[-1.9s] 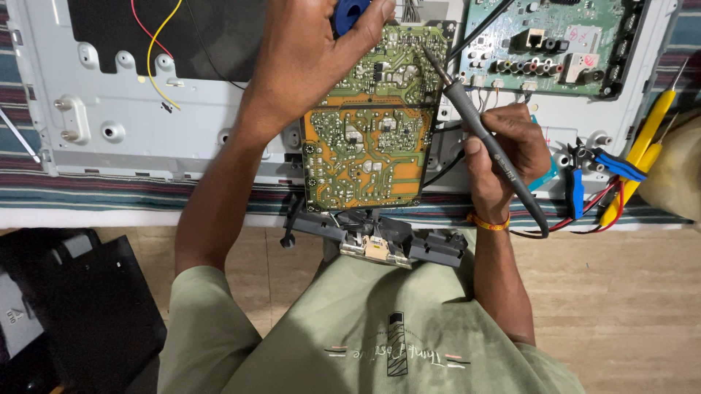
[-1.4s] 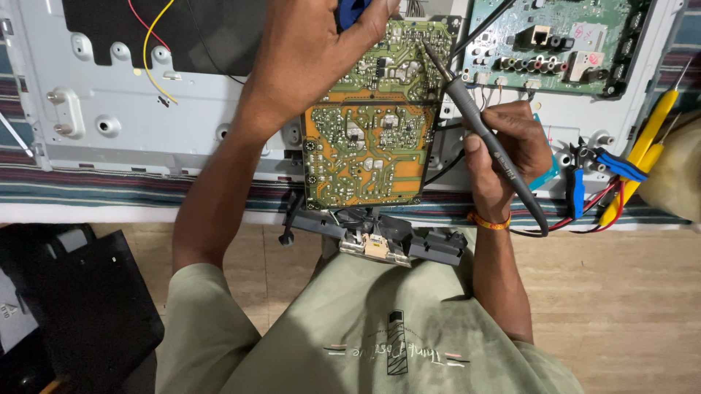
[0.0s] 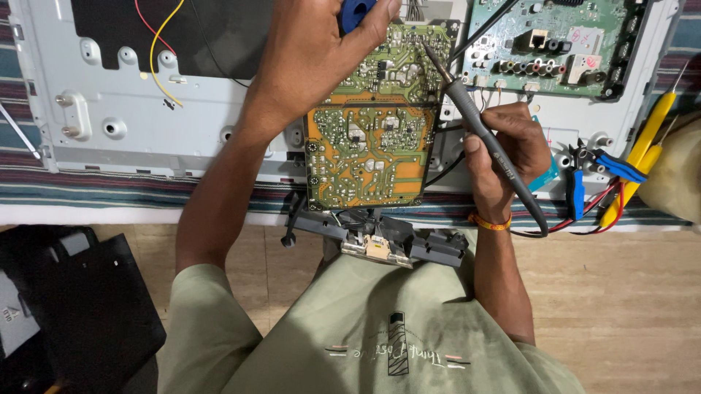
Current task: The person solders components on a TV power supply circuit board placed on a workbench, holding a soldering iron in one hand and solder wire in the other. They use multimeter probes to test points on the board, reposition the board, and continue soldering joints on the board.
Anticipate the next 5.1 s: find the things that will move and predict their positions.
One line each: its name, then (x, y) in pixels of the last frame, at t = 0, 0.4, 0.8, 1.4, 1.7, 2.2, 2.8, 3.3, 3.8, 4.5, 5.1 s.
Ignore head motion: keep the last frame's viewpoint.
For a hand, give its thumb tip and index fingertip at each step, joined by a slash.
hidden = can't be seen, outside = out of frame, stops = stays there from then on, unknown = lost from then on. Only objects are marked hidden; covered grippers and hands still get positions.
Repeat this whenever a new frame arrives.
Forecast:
blue solder wire spool: (356, 12) (360, 18) (359, 24) (362, 26) (364, 26) (367, 27) (369, 30) (372, 32) stops
left hand: (388, 10)/(377, 14) (391, 17)/(381, 11) (383, 25)/(372, 25) (387, 29)/(376, 27) (389, 28)/(378, 25) (390, 29)/(382, 27) (391, 32)/(383, 24) stops

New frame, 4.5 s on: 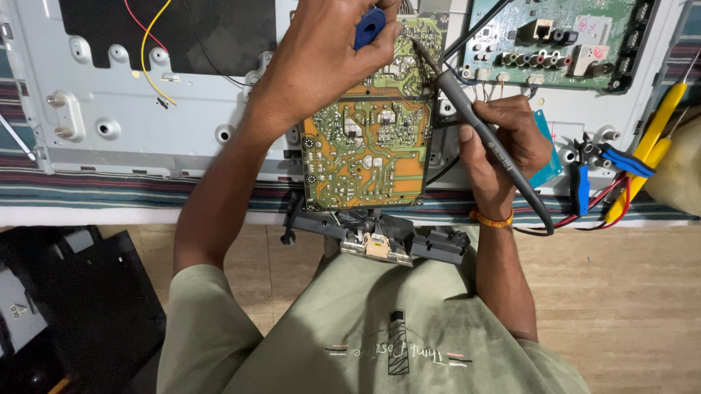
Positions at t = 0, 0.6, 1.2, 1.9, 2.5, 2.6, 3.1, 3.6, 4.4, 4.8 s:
grey soldering iron: (482, 128) (493, 130) (539, 155) outside outside outside outside outside outside hidden
blue solder wire spool: (369, 27) (367, 28) outside outside outside stops
yellow probe with red lead: (660, 119) (660, 119) (660, 119) (660, 119) (660, 119) (660, 119) (660, 119) (660, 119) (660, 119) (650, 105)
yellow probe with black lead: (637, 182) (637, 182) (637, 182) (637, 182) (637, 182) (637, 182) (637, 182) (637, 182) (637, 182) (664, 146)
left hand: (389, 30)/(382, 21) (386, 29)/(380, 19) outside outside outside outside outside (316, 90)/(307, 73) (556, 145)/(586, 131) (535, 122)/(560, 114)
right hand: (466, 121)/(482, 110) (481, 127)/(497, 118) (496, 135)/(515, 119) outside outside outside (671, 117)/outside outside (613, 160)/(649, 154) (616, 145)/(625, 145)

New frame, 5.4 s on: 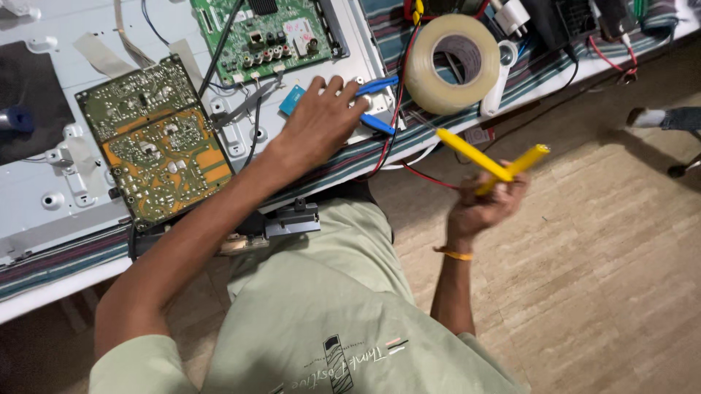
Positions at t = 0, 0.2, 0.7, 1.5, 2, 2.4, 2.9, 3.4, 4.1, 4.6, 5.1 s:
yellow probe with red lead: (474, 154) (571, 193) (411, 202) (216, 192) (111, 180) (125, 162) (43, 107) (44, 82) (45, 48) (24, 46) (30, 59)
yellow probe with black lead: (517, 167) (633, 206) (449, 135) (225, 226) (266, 131) (226, 137) (216, 99) (263, 101) (202, 107) (186, 107) (187, 105)
left hand: (351, 121)/(361, 104) (369, 128)/(373, 98) (404, 226)/(390, 140) (249, 172)/(229, 133) (133, 151)/(133, 126) (153, 135)/(152, 117) (47, 67)/(34, 71) unknown
right hand: (504, 183)/(509, 165) (596, 233)/(594, 208) (477, 181)/(488, 141) (317, 224)/(276, 210) (321, 119)/(313, 95) (264, 131)/(254, 110) (260, 97)/(250, 66) (293, 89)/(300, 84) (253, 119)/(260, 109) (243, 125)/(249, 114) (240, 125)/(242, 117)

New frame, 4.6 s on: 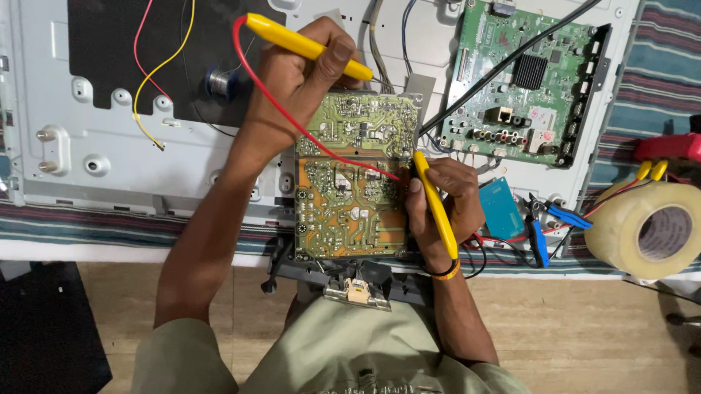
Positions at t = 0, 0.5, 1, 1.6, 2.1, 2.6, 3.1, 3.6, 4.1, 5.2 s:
yellow probe with red lead: (308, 47) (314, 63) (317, 71) (333, 83) (332, 85) stops
left hand: (347, 50)/(352, 66) (350, 55)/(343, 73) (351, 59)/(342, 82) (368, 77)/(353, 89) (368, 75)/(351, 89) (369, 75)/(352, 88) stops
right hand: (418, 176)/(434, 174) (414, 173)/(426, 173) (410, 173)/(423, 172) stops

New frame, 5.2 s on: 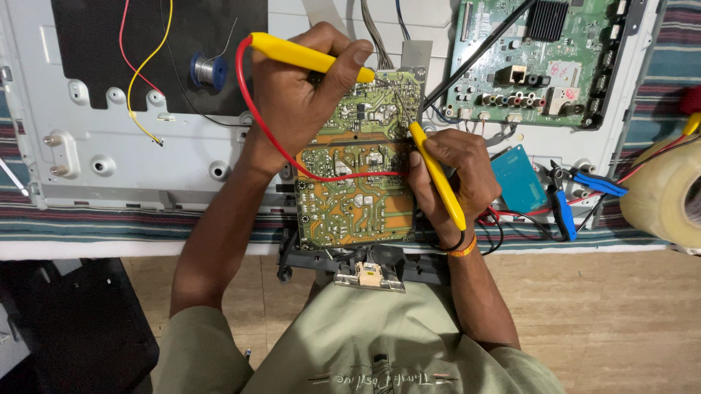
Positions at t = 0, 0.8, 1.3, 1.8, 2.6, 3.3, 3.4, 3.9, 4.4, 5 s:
yellow probe with red lead: (311, 58) (316, 60) (314, 60) (315, 59) outside (597, 183) stops
yellow probe with black lead: hidden (438, 177) (437, 179) (442, 179) (509, 176) outside outside (678, 135) (654, 168) (660, 169)
left hand: (368, 50)/(355, 63) (370, 56)/(360, 62) (370, 54)/(357, 65) (373, 54)/(360, 63) (339, 1)/(336, 9) (444, 209)/(428, 176) (358, 176)/(340, 156) (92, 104)/(89, 107) (117, 84)/(120, 60) (162, 89)/(162, 75)

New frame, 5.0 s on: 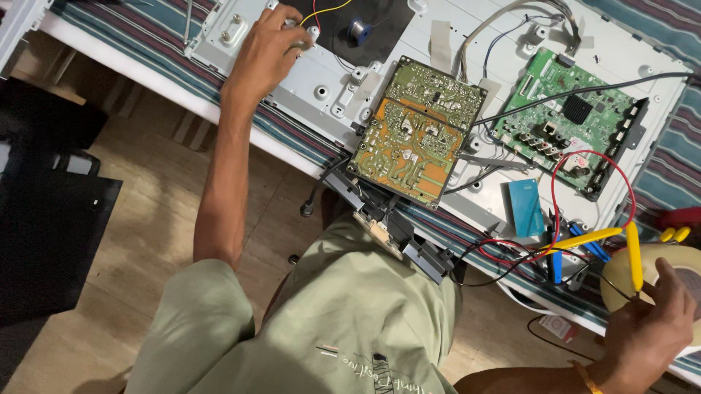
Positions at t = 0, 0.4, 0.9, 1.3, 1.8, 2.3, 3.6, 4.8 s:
grey soldering iron: hidden hidden hidden hidden hidden hidden (487, 214) (475, 193)
thin black wire: (332, 55) (357, 55) (389, 56) (418, 57) (432, 53) (446, 48) (467, 115) (464, 118)
left hand: (301, 50)/(310, 42) (343, 75)/(346, 64) (359, 63)/(362, 56) (385, 74)/(394, 69) (403, 64)/(402, 59) (438, 51)/(443, 43) (459, 113)/(460, 112) (462, 120)/(461, 116)
right hand: (648, 312)/(657, 268) (648, 314)/(664, 266) (686, 307)/outside outside unknown

